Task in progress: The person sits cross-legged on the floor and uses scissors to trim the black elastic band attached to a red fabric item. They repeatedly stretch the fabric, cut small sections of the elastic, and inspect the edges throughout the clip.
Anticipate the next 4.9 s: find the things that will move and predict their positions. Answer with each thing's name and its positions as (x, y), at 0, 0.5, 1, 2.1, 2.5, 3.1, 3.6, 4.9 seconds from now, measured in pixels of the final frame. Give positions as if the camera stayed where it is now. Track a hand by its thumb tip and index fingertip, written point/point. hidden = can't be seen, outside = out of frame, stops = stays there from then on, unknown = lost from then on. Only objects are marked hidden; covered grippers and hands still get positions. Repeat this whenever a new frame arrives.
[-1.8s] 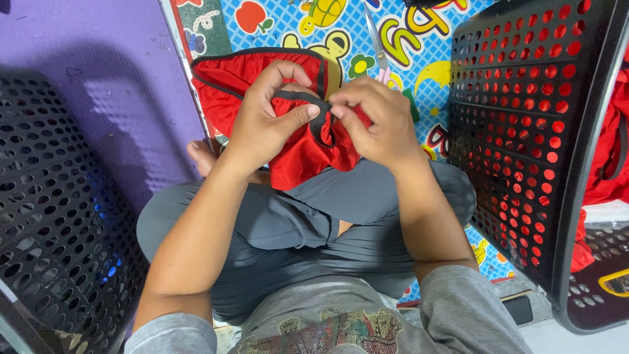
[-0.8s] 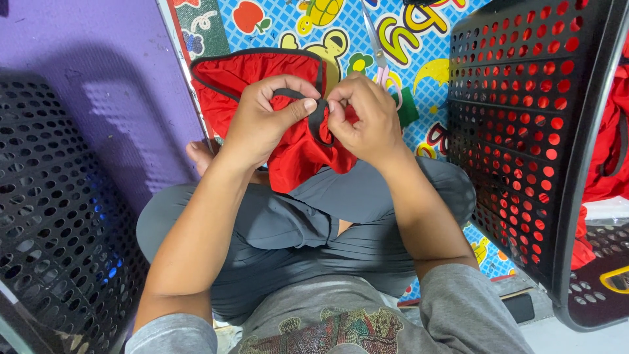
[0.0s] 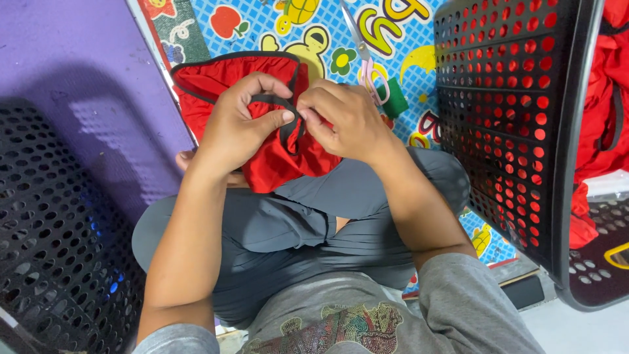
red fabric garment with black elastic trim: (275, 128) (270, 133) (255, 125) (229, 120) stops
pink-handled scissors: (363, 51) (363, 51) (366, 54) (319, 88) (315, 97) (318, 94) (319, 91) (327, 75)
left hand: (290, 117)/(289, 94) (286, 110)/(279, 96) (237, 80)/(214, 74) (192, 70)/(171, 69) (193, 74)/(168, 70) (210, 77)/(189, 71) (210, 79)/(189, 76) (215, 80)/(197, 73)
right hand: (301, 108)/(298, 110) (323, 81)/(319, 90) (362, 96)/(374, 91) (340, 141)/(337, 114) (328, 158)/(337, 124) (351, 136)/(345, 113) (356, 131)/(351, 116) (345, 125)/(349, 99)

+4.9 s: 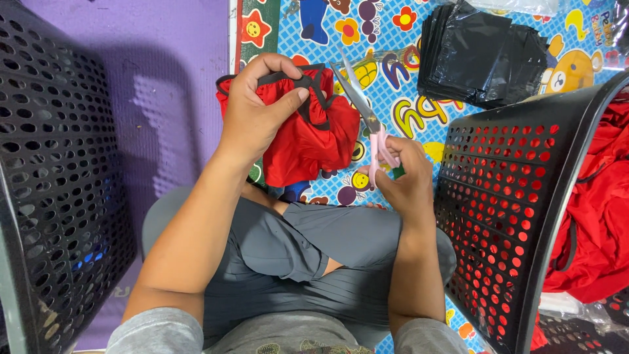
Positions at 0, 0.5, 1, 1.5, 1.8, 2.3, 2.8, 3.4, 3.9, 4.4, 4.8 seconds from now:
red fabric garment with black elastic trim: (300, 125) (297, 124) (298, 124) (298, 124) (299, 121) (303, 122) (303, 121) (322, 107) (336, 112) (333, 114) (332, 123)
pink-handled scissors: (372, 123) (371, 129) (360, 133) (384, 125) (387, 112) (398, 113) (390, 114) (419, 104) stops
left hand: (304, 89)/(296, 79) (298, 80)/(285, 71) (302, 82)/(289, 74) (301, 82)/(291, 73) (304, 88)/(291, 65) (309, 89)/(308, 78) (313, 94)/(315, 90) (347, 124)/(350, 122) (351, 127)/(335, 145) (341, 121)/(343, 124) (320, 106)/(319, 104)
right hand: (371, 168)/(383, 147) (371, 170)/(398, 177) (378, 172)/(376, 160) (375, 168)/(386, 153) (382, 152)/(392, 143) (388, 141)/(406, 138) (374, 149)/(385, 142) (353, 131)/(359, 129) (371, 138)/(370, 150) (360, 131)/(367, 128) (369, 120)/(371, 119)

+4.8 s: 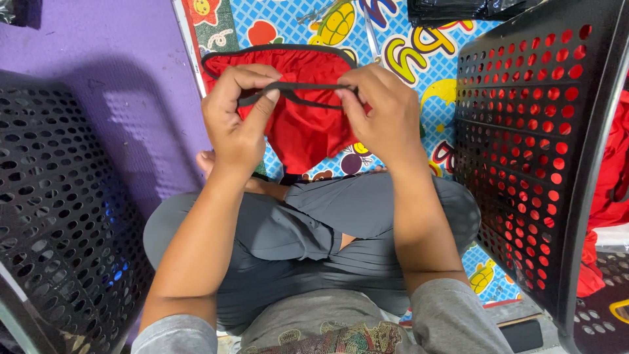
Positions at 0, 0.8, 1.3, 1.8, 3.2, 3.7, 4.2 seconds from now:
red fabric garment with black elastic trim: (295, 103) (308, 118) (301, 117) (309, 96) (274, 91) (286, 98) (287, 93)
left hand: (273, 88)/(270, 86) (302, 97)/(300, 99) (269, 90)/(265, 104) (263, 74)/(271, 83) (211, 64)/(228, 43) (226, 77)/(254, 59) (240, 83)/(266, 61)
right hand: (341, 87)/(341, 85) (348, 90)/(352, 101) (347, 107)/(342, 105) (391, 76)/(398, 84) (325, 106)/(328, 105) (333, 99)/(326, 105) (323, 123)/(314, 98)

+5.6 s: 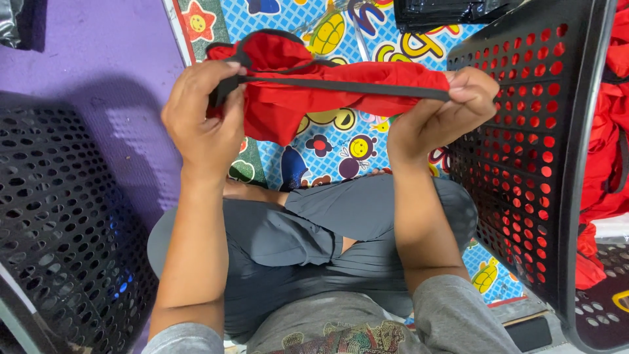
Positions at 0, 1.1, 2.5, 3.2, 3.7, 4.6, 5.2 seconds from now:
red fabric garment with black elastic trim: (300, 88) (274, 96) (278, 85) (277, 91) (275, 107) (280, 108) (270, 107)
left hand: (233, 81)/(236, 71) (272, 97)/(280, 108) (184, 88)/(177, 86) (298, 103)/(309, 72) (214, 95)/(223, 98) (177, 87)/(179, 99) (109, 84)/(124, 92)
right hand: (457, 91)/(454, 97) (345, 104)/(339, 104) (395, 81)/(394, 99) (324, 118)/(336, 114) (345, 112)/(339, 115) (354, 108)/(340, 105) (365, 101)/(356, 97)

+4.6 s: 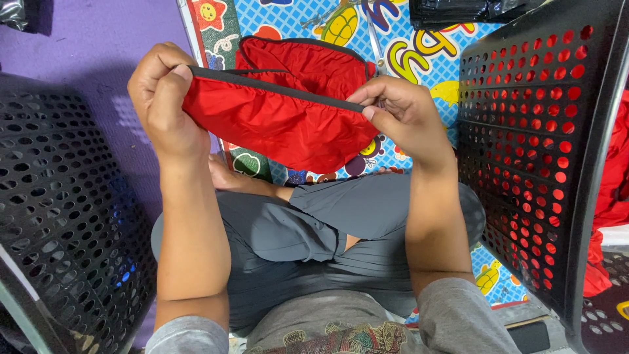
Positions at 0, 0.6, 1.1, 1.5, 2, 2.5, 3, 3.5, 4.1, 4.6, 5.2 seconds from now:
red fabric garment with black elastic trim: (290, 103) (281, 102) (308, 99) (293, 111) (299, 101) (307, 100) (310, 105) (311, 102) (310, 103) (314, 103) (326, 100)
left hand: (186, 78)/(188, 90) (118, 72)/(132, 81) (321, 107)/(324, 89) (252, 88)/(256, 109) (267, 96)/(247, 100) (277, 99)/(286, 92) (298, 112)/(299, 81) (300, 115)/(303, 87) (313, 117)/(319, 115) (315, 108)/(319, 115) (324, 107)/(322, 111)
right hand: (365, 106)/(351, 102) (377, 99)/(368, 94) (322, 120)/(333, 106) (340, 114)/(328, 114) (355, 104)/(358, 99) (359, 97)/(361, 96) (340, 113)/(342, 127) (324, 110)/(324, 96) (335, 99)/(328, 101) (325, 101)/(329, 100) (324, 97)/(326, 100)

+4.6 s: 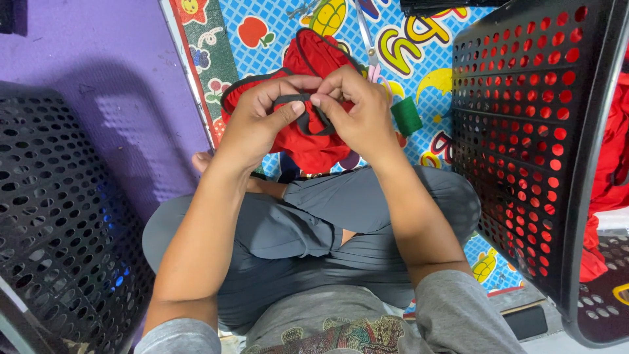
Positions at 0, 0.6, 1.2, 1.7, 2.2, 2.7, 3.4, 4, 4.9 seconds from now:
red fabric garment with black elastic trim: (305, 98) (317, 95) (323, 98) (302, 98) (283, 85) (270, 69) stops
pink-handled scissors: (371, 54) (371, 54) (371, 54) (378, 61) (360, 50) (320, 93) (320, 90) (333, 85) (321, 89)
left hand: (306, 104)/(310, 111) (315, 102)/(313, 106) (297, 86)/(301, 94) (275, 77)/(280, 74) (242, 68)/(254, 61) (235, 62)/(241, 50) (236, 62)/(240, 46) (235, 63)/(239, 49) (245, 68)/(254, 66)
right hand: (316, 96)/(320, 95) (314, 93)/(317, 95) (373, 69)/(380, 65) (372, 105)/(381, 105) (351, 106)/(358, 95) (340, 141)/(343, 114) (343, 134)/(345, 113) (333, 143)/(346, 116) (348, 133)/(350, 116)

